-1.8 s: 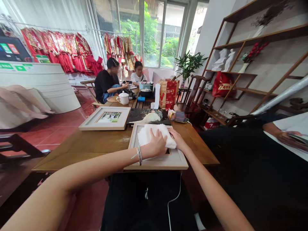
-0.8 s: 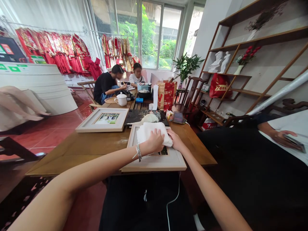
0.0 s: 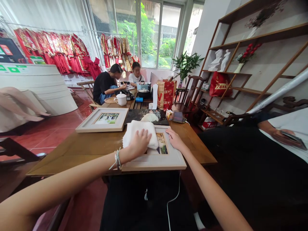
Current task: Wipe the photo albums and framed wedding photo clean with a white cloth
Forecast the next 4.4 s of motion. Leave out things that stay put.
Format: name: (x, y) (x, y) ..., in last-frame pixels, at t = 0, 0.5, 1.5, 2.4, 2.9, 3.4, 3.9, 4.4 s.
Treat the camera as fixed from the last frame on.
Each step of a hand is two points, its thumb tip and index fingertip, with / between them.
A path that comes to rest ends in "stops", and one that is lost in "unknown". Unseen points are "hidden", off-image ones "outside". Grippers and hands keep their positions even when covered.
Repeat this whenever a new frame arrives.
white cloth: (141, 135) (136, 135) (137, 131) (145, 149) (145, 130) (155, 168) (151, 134) (154, 140)
left hand: (145, 145)/(151, 135) (142, 146)/(147, 137) (142, 142)/(149, 131) (153, 164)/(159, 147) (151, 143)/(156, 131) (164, 190)/(171, 163) (155, 143)/(162, 135) (160, 152)/(166, 143)

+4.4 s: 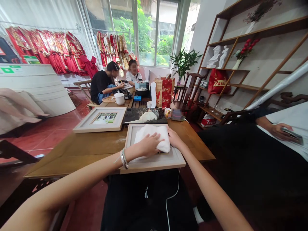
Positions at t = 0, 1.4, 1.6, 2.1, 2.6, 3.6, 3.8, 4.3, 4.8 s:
white cloth: (153, 139) (155, 151) (155, 169) (149, 137) (149, 132) (140, 130) (140, 130) (134, 138) (133, 138)
left hand: (159, 150)/(164, 142) (162, 160)/(165, 150) (163, 181)/(168, 164) (154, 151)/(159, 137) (156, 143)/(159, 132) (147, 140)/(151, 128) (146, 139)/(151, 128) (142, 149)/(147, 137) (141, 149)/(145, 136)

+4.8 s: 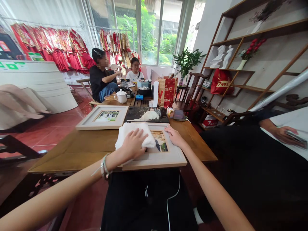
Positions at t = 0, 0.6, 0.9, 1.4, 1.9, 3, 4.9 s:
white cloth: (135, 137) (135, 148) (137, 157) (136, 127) (144, 165) (155, 129) (138, 161)
left hand: (144, 148)/(148, 135) (140, 164)/(150, 148) (141, 173)/(153, 154) (144, 135)/(147, 125) (151, 185)/(160, 160) (159, 140)/(166, 132) (146, 172)/(152, 160)

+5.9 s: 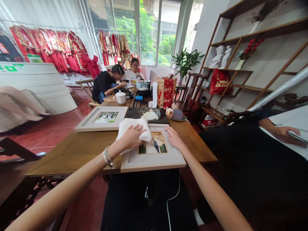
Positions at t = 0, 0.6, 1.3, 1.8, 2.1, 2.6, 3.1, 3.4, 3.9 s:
white cloth: (134, 132) (132, 155) (135, 127) (142, 148) (144, 156) (144, 128) (148, 141) (138, 153) (141, 132)
left hand: (139, 140)/(145, 131) (135, 171)/(149, 151) (143, 133)/(146, 123) (151, 161)/(158, 146) (156, 170)/(162, 150) (152, 139)/(156, 127) (158, 155)/(161, 143) (150, 166)/(153, 151) (150, 143)/(155, 129)

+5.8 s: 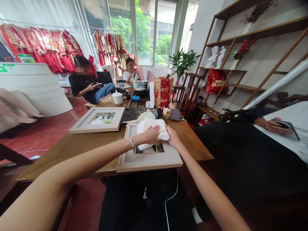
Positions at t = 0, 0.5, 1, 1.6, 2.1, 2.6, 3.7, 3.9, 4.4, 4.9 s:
white cloth: (152, 132) (158, 160) (153, 142) (153, 126) (151, 134) (149, 144) (134, 147) (133, 132) (131, 137) (133, 148)
left hand: (162, 141)/(161, 134) (171, 178)/(175, 162) (160, 153)/(164, 142) (156, 135)/(163, 129) unknown

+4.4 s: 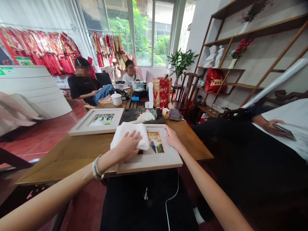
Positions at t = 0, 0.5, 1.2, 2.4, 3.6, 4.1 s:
white cloth: (130, 137) (133, 149) (133, 140) (134, 141) (140, 157) (135, 133)
left hand: (136, 148)/(142, 138) (138, 162)/(148, 147) (137, 153)/(144, 140) (136, 153)/(144, 139) (149, 171)/(155, 151) (146, 136)/(144, 129)
right hand: (167, 134)/(162, 127) (165, 133)/(161, 128) (165, 129)/(161, 124) (164, 131)/(156, 127) stops

